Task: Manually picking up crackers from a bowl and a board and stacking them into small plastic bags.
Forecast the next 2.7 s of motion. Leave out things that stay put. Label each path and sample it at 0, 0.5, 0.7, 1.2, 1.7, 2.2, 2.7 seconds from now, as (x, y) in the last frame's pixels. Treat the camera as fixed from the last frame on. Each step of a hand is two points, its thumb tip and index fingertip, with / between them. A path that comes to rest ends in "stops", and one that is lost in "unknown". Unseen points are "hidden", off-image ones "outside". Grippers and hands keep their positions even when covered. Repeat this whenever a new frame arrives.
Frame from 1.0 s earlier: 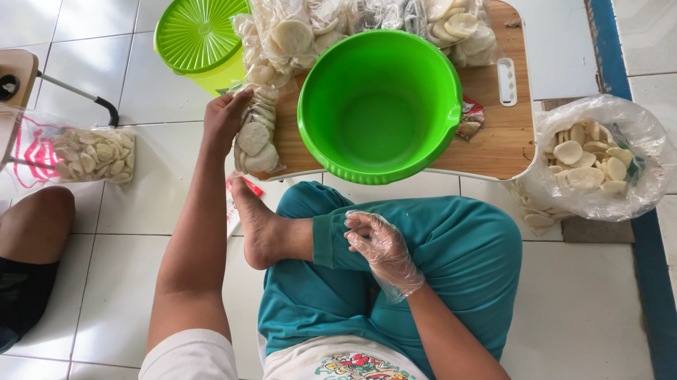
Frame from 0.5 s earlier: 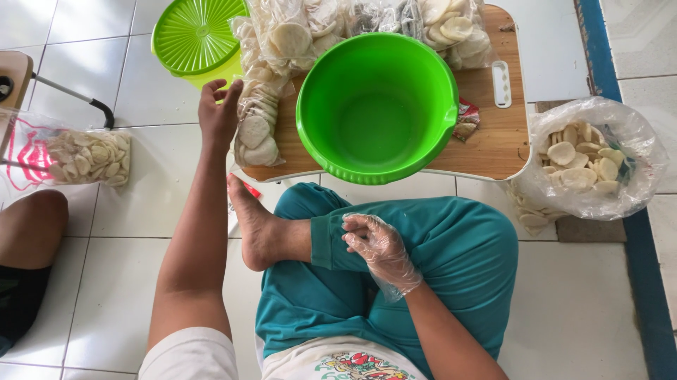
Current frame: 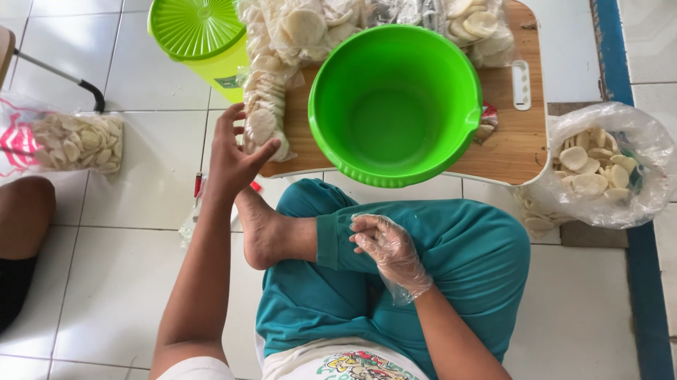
left hand: (280, 142)/(242, 105) (275, 142)/(241, 111) (275, 143)/(243, 114) (279, 141)/(246, 112) (280, 144)/(243, 109) (285, 160)/(239, 118) (228, 161)/(218, 144)
right hand: (356, 238)/(353, 222) (353, 236)/(349, 220) (352, 235)/(349, 219) (355, 228)/(350, 213) (355, 227)/(350, 212) (359, 223)/(354, 210) (364, 232)/(356, 215)

